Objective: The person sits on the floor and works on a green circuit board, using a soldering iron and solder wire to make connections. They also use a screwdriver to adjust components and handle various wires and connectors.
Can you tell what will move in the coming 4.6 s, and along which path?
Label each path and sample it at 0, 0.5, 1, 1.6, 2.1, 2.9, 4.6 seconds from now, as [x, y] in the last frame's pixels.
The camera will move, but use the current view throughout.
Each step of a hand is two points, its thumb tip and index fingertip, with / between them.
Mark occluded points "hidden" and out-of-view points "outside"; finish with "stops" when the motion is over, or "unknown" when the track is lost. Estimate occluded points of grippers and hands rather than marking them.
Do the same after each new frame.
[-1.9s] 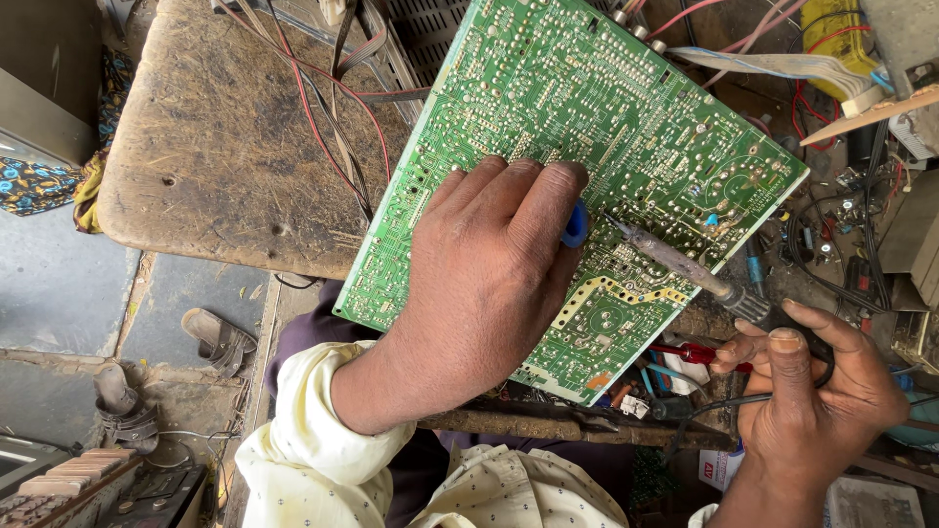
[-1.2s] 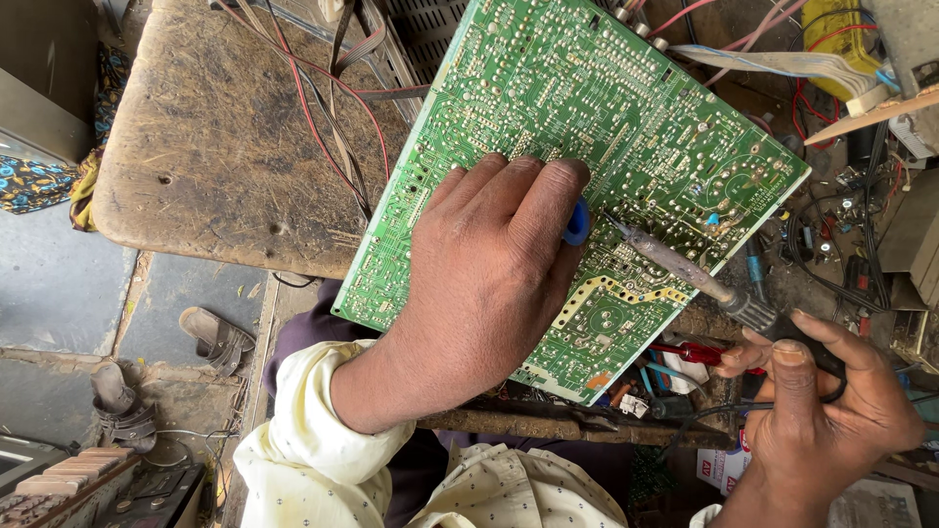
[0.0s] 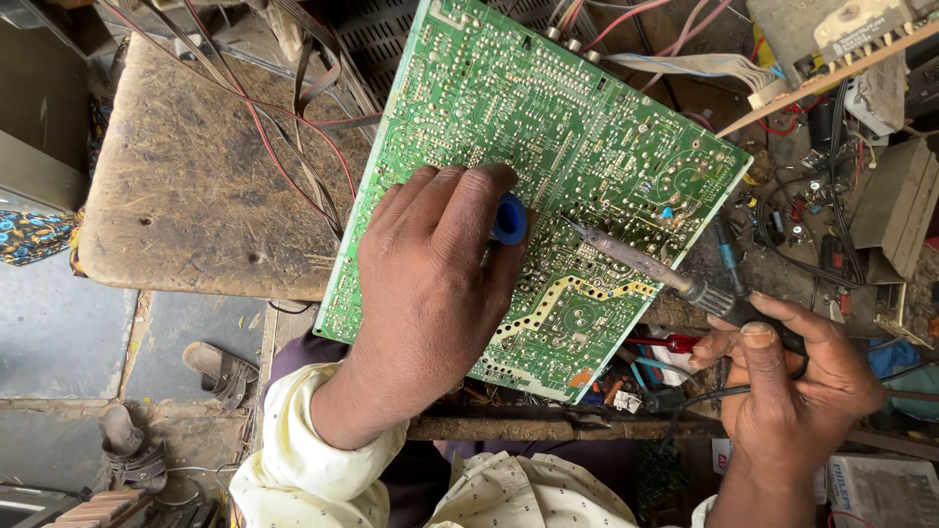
soldering iron: [690, 289] [686, 284] [685, 283] [731, 281] [691, 286] [690, 297] hidden
blue solder wire spool: [508, 220] [501, 214] [491, 210] [491, 209] [497, 212] [503, 221] [347, 435]
left hand: [517, 229]/[508, 176] [514, 222]/[500, 173] [512, 209]/[492, 171] [507, 215]/[490, 167] [508, 225]/[495, 169] [511, 231]/[503, 176] [367, 418]/[345, 415]
right hand: [755, 327]/[754, 309] [758, 323]/[753, 306] [757, 323]/[752, 307] [796, 326]/[785, 316] [764, 324]/[755, 311] [745, 331]/[751, 318] [838, 346]/[837, 338]

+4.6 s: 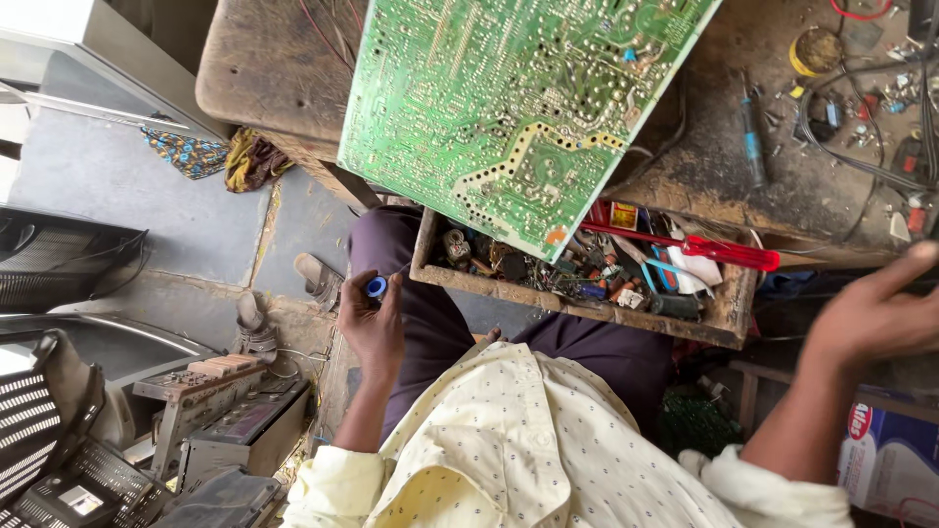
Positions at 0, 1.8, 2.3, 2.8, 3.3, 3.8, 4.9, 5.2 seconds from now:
green circuit board: [521, 81] [521, 81] [521, 81] [521, 81] [510, 78] [591, 54] [589, 83] [589, 83]
blue solder wire spool: [377, 287] hidden outside [215, 143] hidden hidden hidden hidden
left hand: [394, 277]/[378, 273] outside outside [222, 96]/[230, 98] [337, 145]/[338, 138] [430, 194]/[422, 167] [455, 218]/[452, 219] [459, 219]/[457, 222]

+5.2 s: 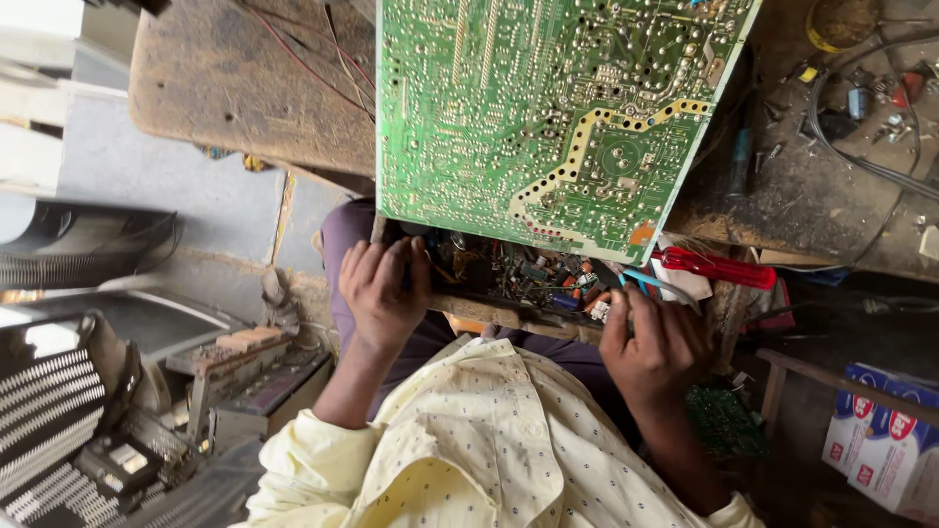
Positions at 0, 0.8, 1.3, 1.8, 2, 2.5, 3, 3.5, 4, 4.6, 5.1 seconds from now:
blue solder wire spool: hidden hidden hidden hidden hidden hidden hidden hidden [351, 275] [217, 89] [225, 90]
left hand: [415, 240]/[410, 244] [416, 242]/[409, 240] [408, 248]/[402, 248] [412, 252]/[403, 252] [411, 249]/[402, 250] [411, 248]/[402, 248] [409, 247]/[403, 247] [413, 249]/[403, 249] [385, 250]/[345, 231] [151, 81]/[238, 59] [146, 82]/[250, 70]
right hand: [624, 290]/[630, 288] [611, 306]/[618, 296] [608, 307]/[616, 296] [608, 306]/[616, 297] [608, 305]/[615, 295] [608, 304]/[615, 296] [609, 305]/[616, 298] [612, 307]/[619, 296] stops

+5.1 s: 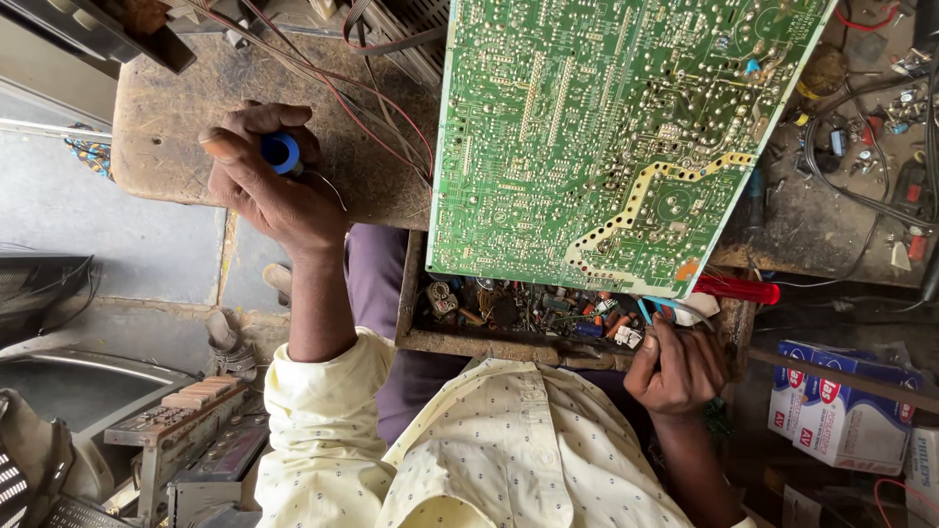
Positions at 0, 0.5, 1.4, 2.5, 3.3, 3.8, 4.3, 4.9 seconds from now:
blue solder wire spool: [279, 151] [291, 148] [285, 150] [278, 148] [276, 146] [275, 143] [271, 153] outside
left hand: [201, 151]/[299, 128] [245, 137]/[308, 123] [293, 97]/[320, 114] [286, 94]/[312, 126] [283, 90]/[309, 117] [284, 87]/[311, 118] [276, 100]/[306, 126] [313, 503]/[360, 448]

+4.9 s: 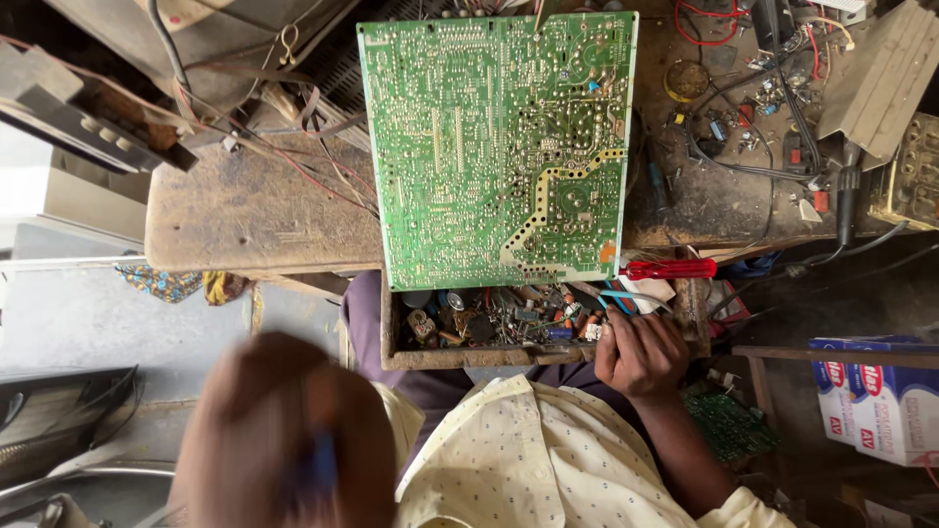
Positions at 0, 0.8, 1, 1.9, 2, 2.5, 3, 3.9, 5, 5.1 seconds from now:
blue solder wire spool: [314, 466] hidden hidden [293, 219] stops
right hand: [611, 321]/[614, 306] [611, 322]/[615, 308] [610, 320]/[614, 306] [633, 284]/[644, 269] [634, 258]/[642, 242] [580, 151]/[579, 135] [565, 147]/[558, 131] [563, 148]/[573, 133] [620, 215]/[629, 208] [623, 257]/[625, 252]

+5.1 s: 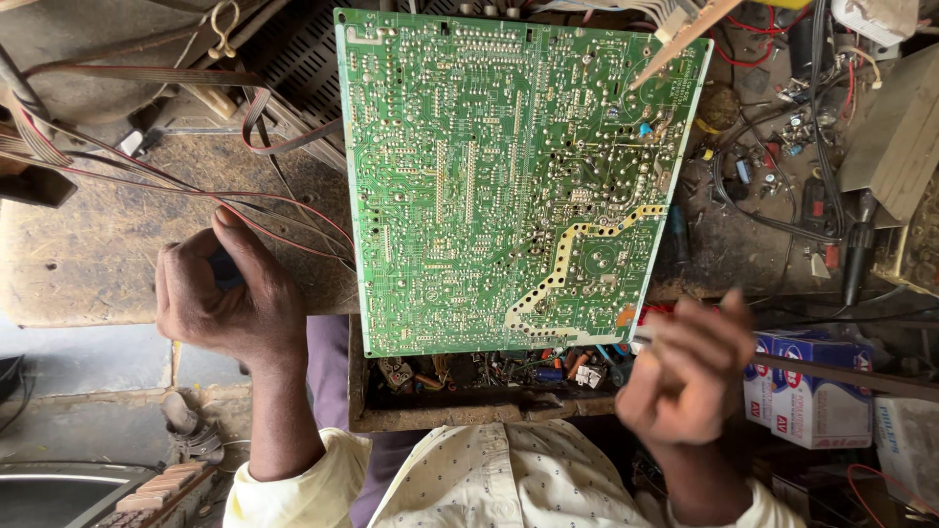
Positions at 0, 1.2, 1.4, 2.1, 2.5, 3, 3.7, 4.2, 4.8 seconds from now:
soldering iron: [858, 251] [858, 251] [858, 251] [858, 251] [858, 251] [858, 251] [858, 251] [858, 251] [888, 270]
blue solder wire spool: [225, 268] [225, 267] [225, 265] [226, 263] [228, 260] [227, 261] [200, 265] [194, 264] [211, 268]
left hand: [214, 210]/[234, 246] [216, 209]/[237, 244] [216, 208]/[236, 243] [218, 207]/[238, 241] [222, 205]/[240, 241] [221, 204]/[240, 244] [188, 213]/[211, 272] [188, 214]/[209, 261] [214, 218]/[219, 242]
right hand: [650, 339]/[654, 336] [586, 372]/[583, 363] [586, 370]/[581, 362] [588, 371]/[584, 363] [590, 370]/[583, 360] [592, 374]/[588, 363] [603, 395]/[626, 376] [834, 300]/[881, 301] [881, 313]/[891, 313]

